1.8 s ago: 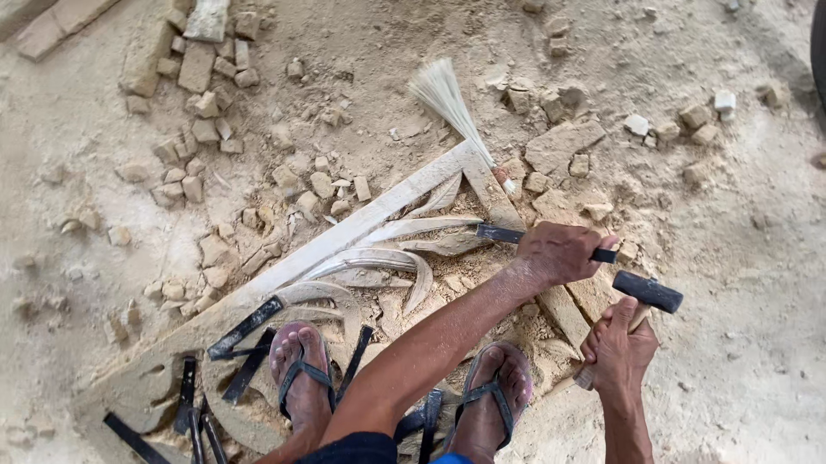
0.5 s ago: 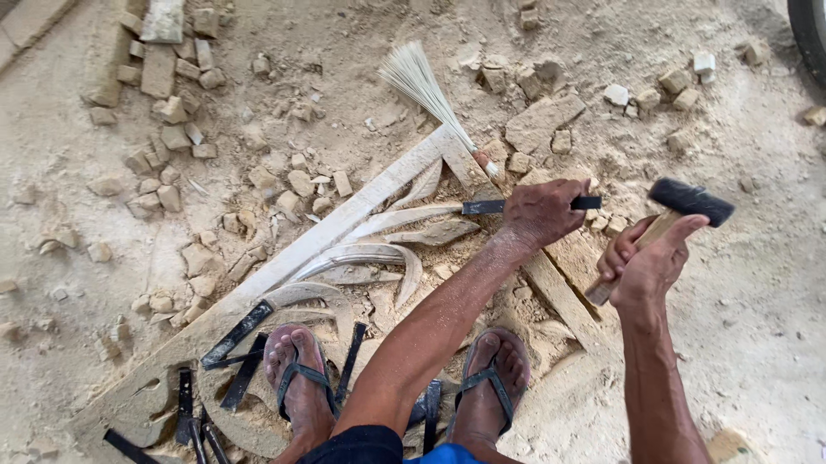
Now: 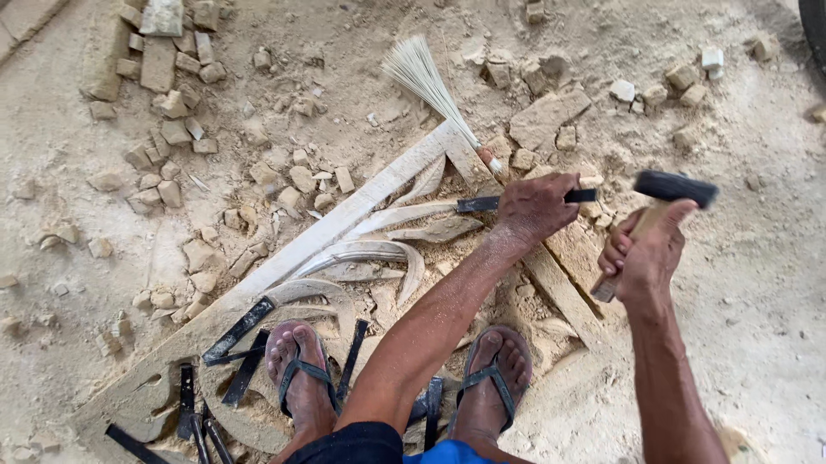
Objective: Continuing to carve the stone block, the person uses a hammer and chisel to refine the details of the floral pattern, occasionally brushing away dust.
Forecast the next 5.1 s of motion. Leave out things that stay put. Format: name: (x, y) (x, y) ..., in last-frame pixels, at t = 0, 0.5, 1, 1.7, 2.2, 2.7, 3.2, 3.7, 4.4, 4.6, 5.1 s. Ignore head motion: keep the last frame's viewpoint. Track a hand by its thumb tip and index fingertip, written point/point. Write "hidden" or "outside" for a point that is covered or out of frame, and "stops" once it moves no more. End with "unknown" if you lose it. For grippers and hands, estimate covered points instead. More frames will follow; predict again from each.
hammer with black head and wooden handle: (675, 191) (646, 190) (613, 187) (682, 236) (618, 197) (647, 200) (658, 192) (621, 178) (611, 187) (635, 183) (597, 181)
flat black chisel with steel tip: (493, 204) (482, 201) (469, 200) (497, 210) (481, 202) (478, 205) (471, 206) (457, 201) (458, 202) (451, 205) (439, 204)
left hand: (588, 190)/(577, 184) (572, 176)/(557, 180) (560, 180)/(548, 185) (594, 202)/(578, 196) (572, 187)/(558, 189) (566, 181)/(550, 191) (556, 180)/(541, 187) (542, 179)/(530, 186) (542, 176)/(528, 186) (538, 176)/(521, 190) (525, 193)/(511, 201)
right hand: (675, 202)/(623, 233) (654, 203)/(609, 233) (632, 200)/(591, 234) (689, 239)/(635, 254) (630, 206)/(594, 238) (651, 208)/(605, 230) (645, 195)/(601, 225) (627, 189)/(585, 225) (621, 200)/(579, 222) (618, 195)/(580, 221) (598, 197)/(561, 227)

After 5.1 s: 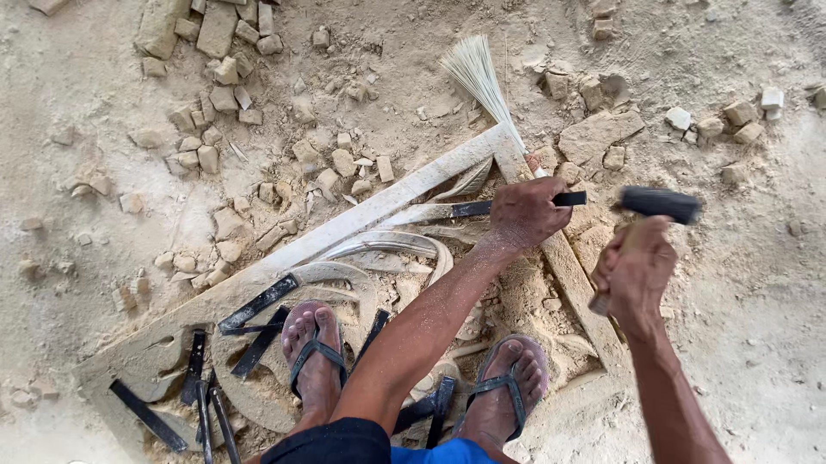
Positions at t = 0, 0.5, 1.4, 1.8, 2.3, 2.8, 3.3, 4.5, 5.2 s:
hammer with black head and wooden handle: (658, 206) (620, 214) (629, 213) (650, 225) (659, 248) (628, 231) (672, 236) (610, 216) (619, 207)
flat black chisel with steel tip: (485, 208) (483, 211) (474, 211) (470, 214) (513, 231) (494, 214) (485, 214) (470, 211) (457, 212)
left hand: (577, 209)/(560, 215) (571, 205)/(555, 215) (558, 206)/(547, 211) (552, 209)/(536, 213) (605, 247)/(590, 247) (577, 225)/(572, 216) (568, 214)/(555, 217) (550, 210)/(540, 208) (542, 204)/(527, 210)
right hand: (658, 222)/(611, 247) (631, 223)/(592, 253) (635, 225)/(592, 254) (632, 232)/(587, 250) (645, 253)/(605, 270) (652, 247)/(605, 267) (655, 242)/(604, 261) (630, 229)/(581, 257) (616, 224)/(581, 249)

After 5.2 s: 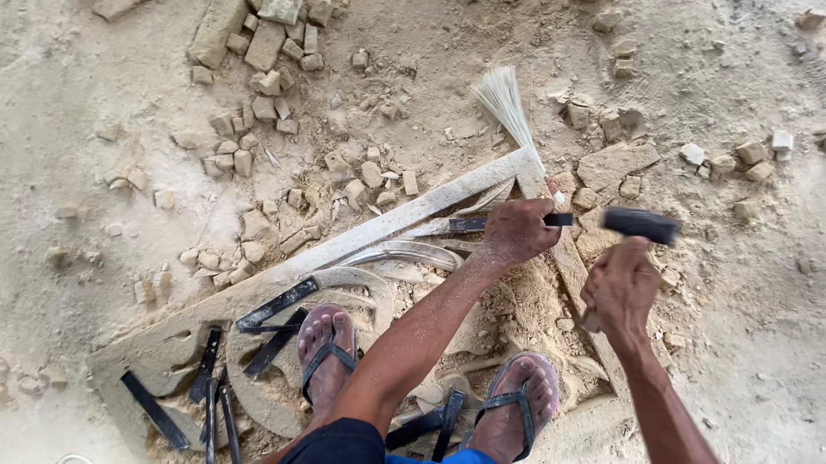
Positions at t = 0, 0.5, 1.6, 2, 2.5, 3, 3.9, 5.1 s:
hammer with black head and wooden handle: (639, 227) (604, 223) (658, 246) (638, 234) (622, 232) (656, 238) (613, 226) (594, 219)
flat black chisel with steel tip: (479, 224) (477, 223) (526, 230) (504, 229) (492, 224) (490, 224) (478, 226) (471, 226)
left hand: (562, 221)/(547, 226) (557, 217)/(547, 221) (613, 237)/(606, 240) (590, 224)/(581, 234) (573, 219)/(561, 224) (579, 219)/(557, 225) (561, 220)/(545, 226) (554, 219)/(540, 221)
right hand: (636, 242)/(599, 265) (615, 232)/(582, 265) (665, 258)/(627, 283) (658, 246)/(611, 275) (637, 239)/(598, 269) (647, 249)/(601, 269) (636, 235)/(593, 264) (617, 228)/(582, 258)

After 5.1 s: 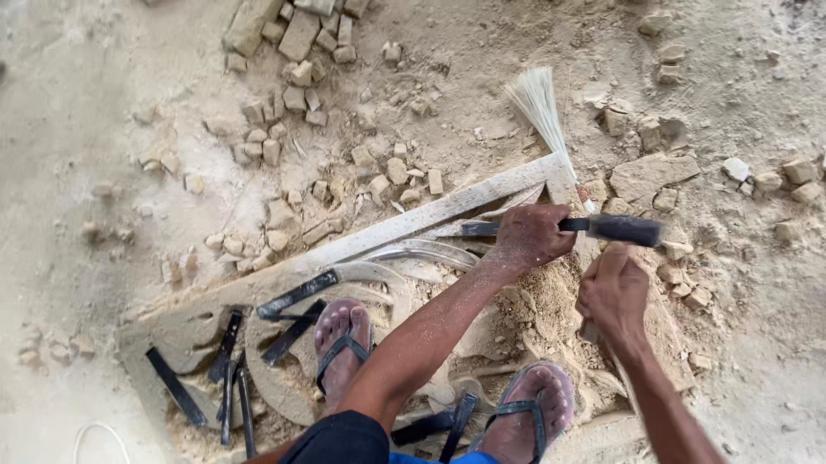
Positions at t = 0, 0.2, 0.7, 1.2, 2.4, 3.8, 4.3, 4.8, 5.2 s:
hammer with black head and wooden handle: (623, 231) (711, 238) (635, 222) (602, 219) (637, 244) (699, 277) (622, 228) (650, 205) (609, 203)
flat black chisel with steel tip: (492, 228) (491, 227) (483, 228) (476, 228) (497, 225) (511, 230) (492, 224) (488, 220) (482, 226)
left hand: (579, 226)/(564, 228) (579, 231)/(568, 229) (563, 226)/(550, 223) (562, 212)/(548, 216) (580, 235)/(570, 239) (602, 246)/(586, 244) (576, 222)/(567, 228) (567, 195)/(557, 210) (571, 214)/(559, 221)
right hand: (648, 242)/(608, 270) (663, 236)/(620, 261) (638, 234)/(605, 267) (598, 232)/(585, 266) (654, 258)/(602, 298) (700, 293)/(650, 302) (622, 240)/(605, 267) (631, 214)/(603, 249) (618, 219)/(599, 259)

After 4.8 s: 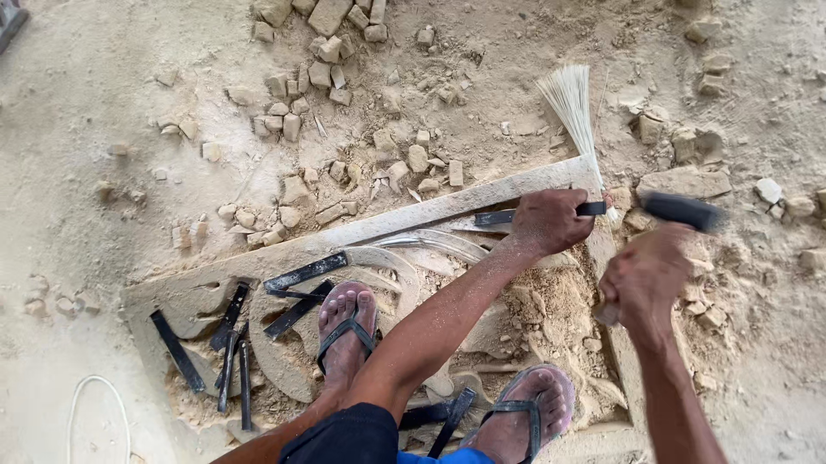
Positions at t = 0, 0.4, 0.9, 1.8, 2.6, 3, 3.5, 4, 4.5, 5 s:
hammer with black head and wooden handle: (680, 214) (636, 208) (696, 240) (631, 220) (716, 228) (609, 216) (667, 217) (648, 205) (697, 274) (664, 220)
flat black chisel with steel tip: (506, 217) (499, 222) (528, 224) (497, 222) (495, 219) (482, 223) (476, 222) (473, 221) (522, 223) (501, 215)
left hand: (591, 197)/(579, 212) (594, 217)/(580, 223) (623, 228)/(602, 232) (585, 211)/(576, 214) (582, 211)/(571, 213) (570, 208)/(558, 209) (556, 207)/(542, 214) (556, 208)/(545, 211) (619, 233)/(602, 239) (586, 203)/(571, 208)
right hand: (660, 222)/(625, 255) (644, 226)/(620, 265) (717, 252)/(665, 274) (623, 235)/(607, 263) (655, 230)/(623, 257) (614, 231)/(597, 262) (643, 223)/(592, 259) (630, 218)/(588, 251) (686, 282)/(651, 297) (667, 235)/(622, 265)

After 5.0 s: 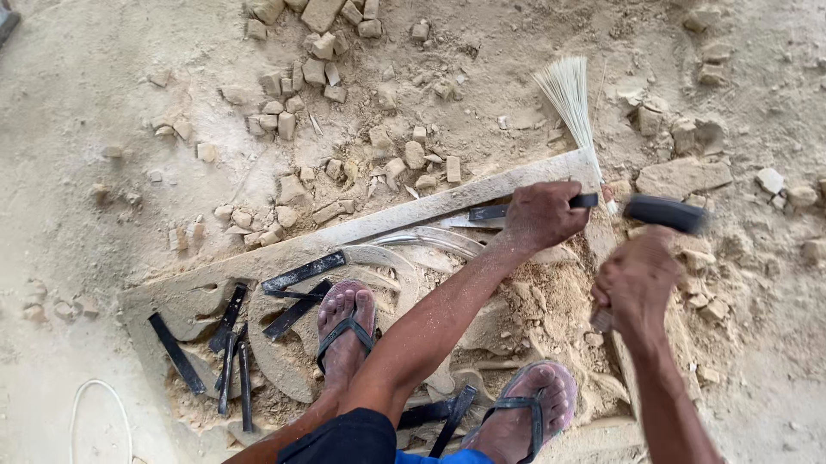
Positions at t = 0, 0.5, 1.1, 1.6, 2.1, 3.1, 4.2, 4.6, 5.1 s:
hammer with black head and wooden handle: (665, 215) (694, 218) (637, 189) (687, 182) (652, 205) (615, 190) (587, 187) (635, 209) (630, 200)
flat black chisel with steel tip: (499, 211) (520, 224) (494, 211) (481, 210) (510, 231) (484, 214) (468, 213) (500, 226) (485, 220)
left hand: (586, 199)/(571, 204) (615, 223)/(602, 229) (584, 190)/(569, 205) (568, 189)/(548, 201) (602, 225)/(590, 232) (575, 190)/(558, 202) (553, 195)/(537, 196) (590, 220)/(576, 226) (571, 211)/(552, 225)
right hand: (667, 230)/(622, 260) (689, 229)/(651, 268) (658, 200)/(623, 233) (642, 195)/(617, 229) (640, 220)/(616, 254) (622, 200)/(598, 239) (596, 201)/(573, 241) (632, 220)/(600, 259) (637, 213)/(597, 251)

